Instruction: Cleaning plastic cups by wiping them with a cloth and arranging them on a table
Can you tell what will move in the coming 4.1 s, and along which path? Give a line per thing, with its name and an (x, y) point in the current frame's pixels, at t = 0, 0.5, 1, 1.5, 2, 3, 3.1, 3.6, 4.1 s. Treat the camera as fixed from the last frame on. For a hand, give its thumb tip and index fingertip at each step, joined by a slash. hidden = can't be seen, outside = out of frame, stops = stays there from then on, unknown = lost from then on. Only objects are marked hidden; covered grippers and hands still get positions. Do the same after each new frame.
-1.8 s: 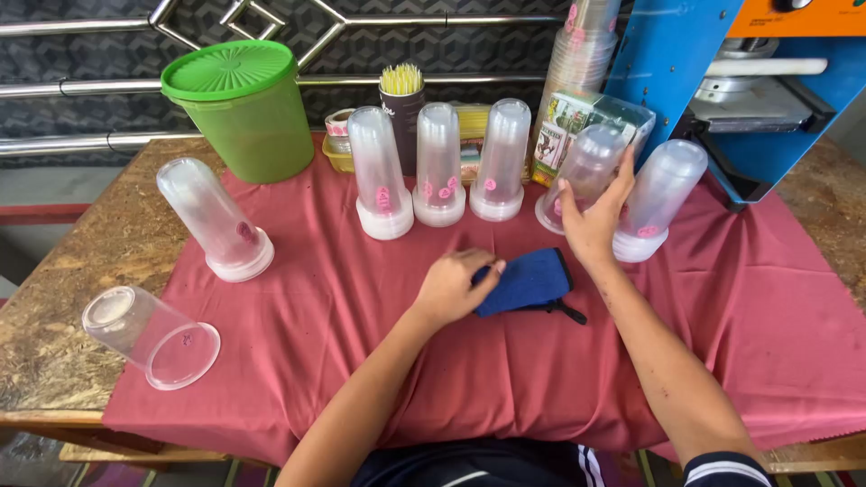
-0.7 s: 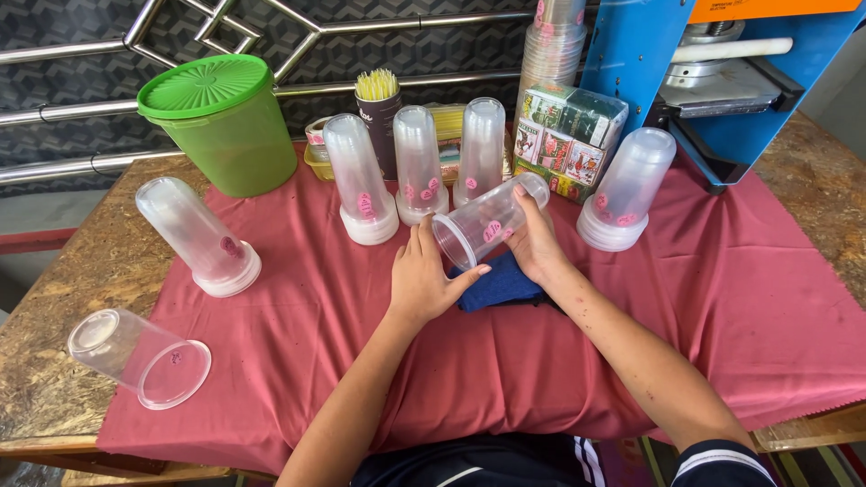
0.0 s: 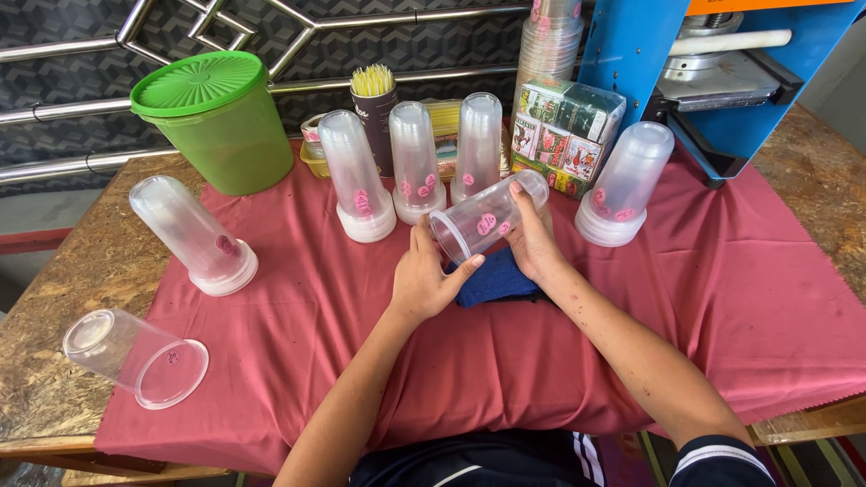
left hand: (483, 260)/(429, 215) (479, 252)/(430, 219) (471, 246)/(435, 229) (459, 239)/(437, 233) (445, 229)/(444, 237) (445, 245)/(454, 226) (448, 246)/(455, 228) (440, 244)/(450, 237) (447, 249)/(454, 247)
right hand: (509, 183)/(511, 184) (509, 186)/(511, 185) (506, 183)/(520, 187) (502, 184)/(522, 187) (504, 190)/(527, 185) (509, 192)/(536, 175) (505, 195)/(536, 172) (505, 196)/(540, 171) (500, 203)/(534, 171)

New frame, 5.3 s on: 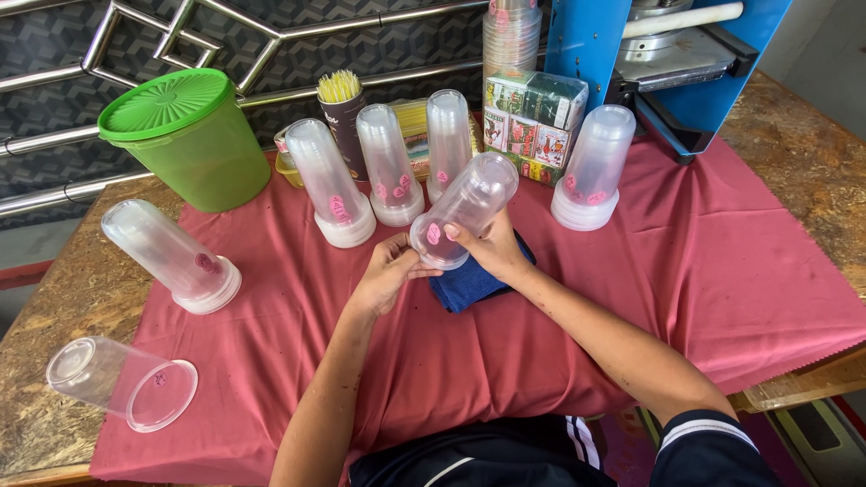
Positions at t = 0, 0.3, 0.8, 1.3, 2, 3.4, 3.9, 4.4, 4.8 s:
clear plastic cup with pink stickers: (464, 211) (467, 209) (476, 199) (462, 207) (457, 208) (511, 167) stops
left hand: (425, 249)/(431, 247) (424, 248)/(430, 248) (426, 248)/(434, 236) (423, 241)/(419, 236) (409, 235)/(397, 236) (418, 239)/(415, 236) (420, 238)/(417, 232) (423, 240)/(420, 233) (443, 258)/(439, 244)
right hand: (441, 231)/(463, 188) (450, 226)/(469, 189) (474, 187)/(480, 175) (472, 183)/(457, 191) (468, 189)/(454, 192) (490, 182)/(527, 130) (458, 210)/(457, 188) (447, 215)/(466, 165) (436, 202)/(467, 159)

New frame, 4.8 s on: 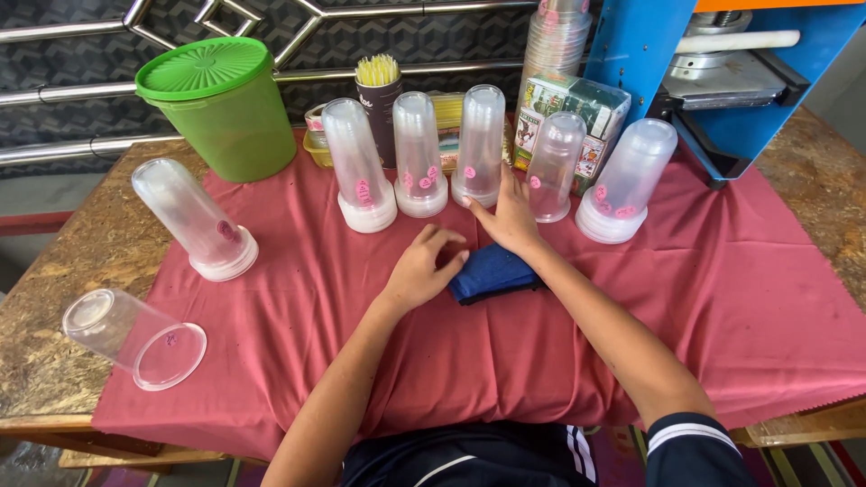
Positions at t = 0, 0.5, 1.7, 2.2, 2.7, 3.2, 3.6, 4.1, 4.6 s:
stack of clear plastic cups: (479, 146) (476, 147) (480, 166) (464, 189) (465, 189) (471, 195) (454, 188) (404, 160) (435, 177)
clear plastic cup with one pink sticker: hidden hidden hidden hidden hidden (508, 157) (588, 147) (447, 207) (439, 179)
left hand: (466, 256)/(464, 242) (465, 267)/(469, 255) (470, 234)/(405, 188) (458, 230)/(414, 201) (429, 209)/(427, 209) (422, 201)/(434, 200) (397, 194)/(423, 191) (356, 198)/(377, 178) (428, 242)/(360, 203)
right hand: (464, 199)/(501, 159) (468, 188)/(501, 154) (470, 196)/(499, 165) (474, 176)/(479, 162) (475, 174)/(474, 163) (525, 153)/(514, 147) (608, 141)/(589, 127) (447, 229)/(460, 191) (450, 214)/(465, 172)

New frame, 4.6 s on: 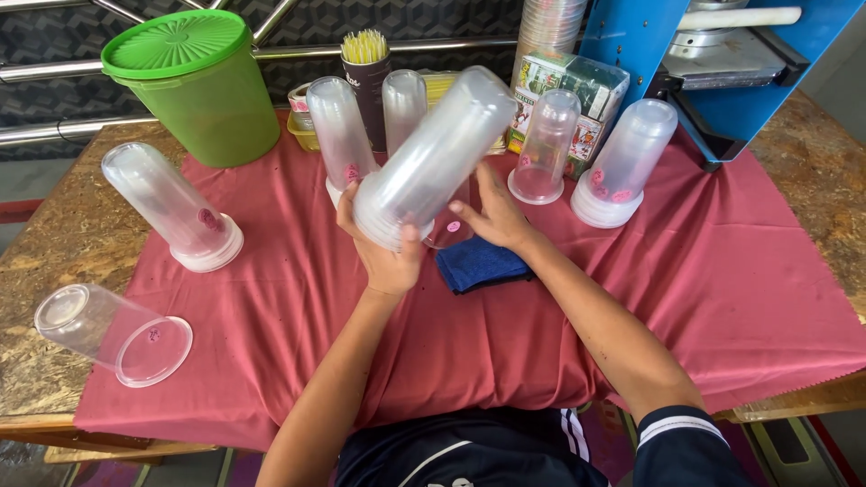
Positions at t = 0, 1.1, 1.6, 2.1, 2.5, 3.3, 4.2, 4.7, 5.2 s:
stack of clear plastic cups: (433, 160) (463, 178) (484, 114) (473, 115) (467, 104) (510, 112) (474, 141) (481, 134) (481, 134)
clear plastic cup with one pink sticker: (451, 216) (451, 216) (451, 216) (447, 191) (437, 184) (407, 174) (404, 169) (411, 177) (400, 184)
left hand: (424, 228)/(352, 187) (442, 220)/(446, 204) (464, 230)/(405, 168) (457, 227)/(423, 190) (449, 216)/(412, 182) (431, 202)/(355, 174) (394, 204)/(393, 167) (401, 206)/(428, 181) (429, 201)/(353, 166)
right hand: (445, 199)/(460, 154) (473, 173)/(522, 126) (469, 174)/(498, 152) (467, 168)/(499, 146) (497, 155)/(520, 132) (523, 122)/(606, 97) (470, 179)/(500, 127) (452, 195)/(447, 168) (426, 250)/(419, 216)

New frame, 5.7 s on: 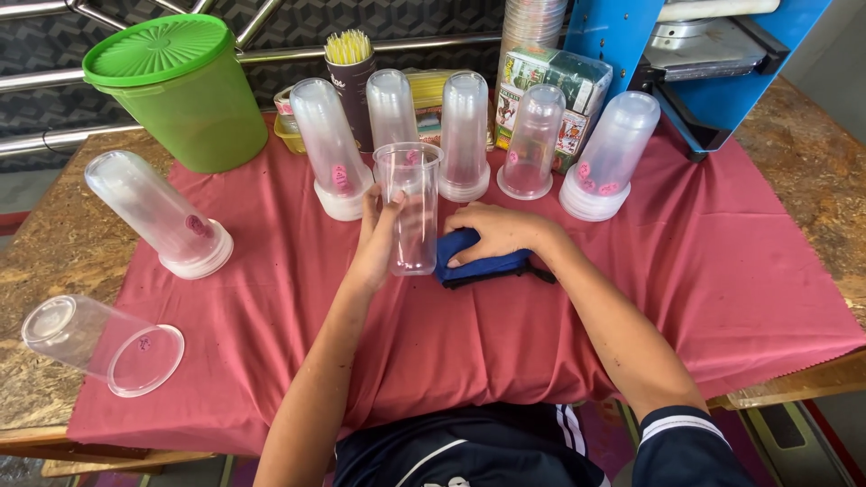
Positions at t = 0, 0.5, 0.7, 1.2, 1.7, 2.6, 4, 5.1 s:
clear plastic cup with one pink sticker: (410, 208) (380, 196) (378, 196) (407, 219) (395, 217) (405, 232) (406, 238) (399, 237)
folded blue cloth: (480, 257) (440, 225) (440, 226) (453, 201) (425, 253) (446, 201) (437, 228) (436, 231)
left hand: (401, 193)/(390, 182) (357, 188)/(378, 174) (352, 185)/(378, 168) (394, 196)/(412, 204) (361, 189)/(416, 201) (389, 204)/(419, 219) (377, 196)/(420, 206) (349, 195)/(412, 196)
right hand: (451, 271)/(448, 242) (426, 223)/(410, 196) (422, 251)/(409, 190) (454, 205)/(439, 180) (413, 276)/(399, 236) (434, 214)/(437, 175) (424, 262)/(415, 213) (420, 262)/(413, 215)

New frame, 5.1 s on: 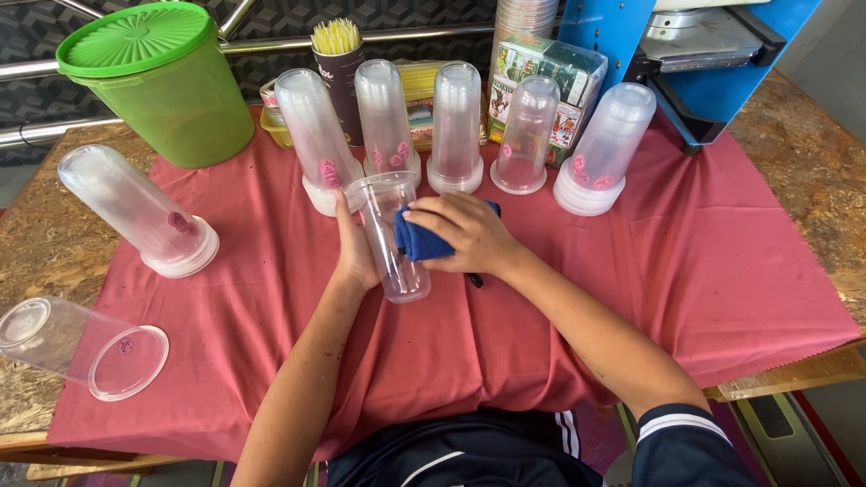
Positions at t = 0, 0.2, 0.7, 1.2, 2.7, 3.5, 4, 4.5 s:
clear plastic cup with one pink sticker: (391, 237) (391, 236) (401, 233) (407, 239) (406, 238) (407, 229) (409, 230) (391, 217)
folded blue cloth: (429, 234) (424, 244) (426, 245) (434, 223) (437, 224) (430, 238) (423, 249) (455, 193)
left hand: (339, 193)/(404, 194) (348, 195)/(397, 197) (376, 190)/(417, 199) (389, 187)/(431, 195) (392, 188)/(433, 202) (383, 185)/(432, 198) (386, 189)/(428, 197) (379, 188)/(362, 170)
right hand: (412, 263)/(405, 215) (409, 278)/(396, 227) (412, 280)/(397, 228) (418, 252)/(414, 201) (416, 253)/(415, 204) (411, 264)/(405, 216) (407, 282)/(397, 230) (441, 209)/(449, 167)

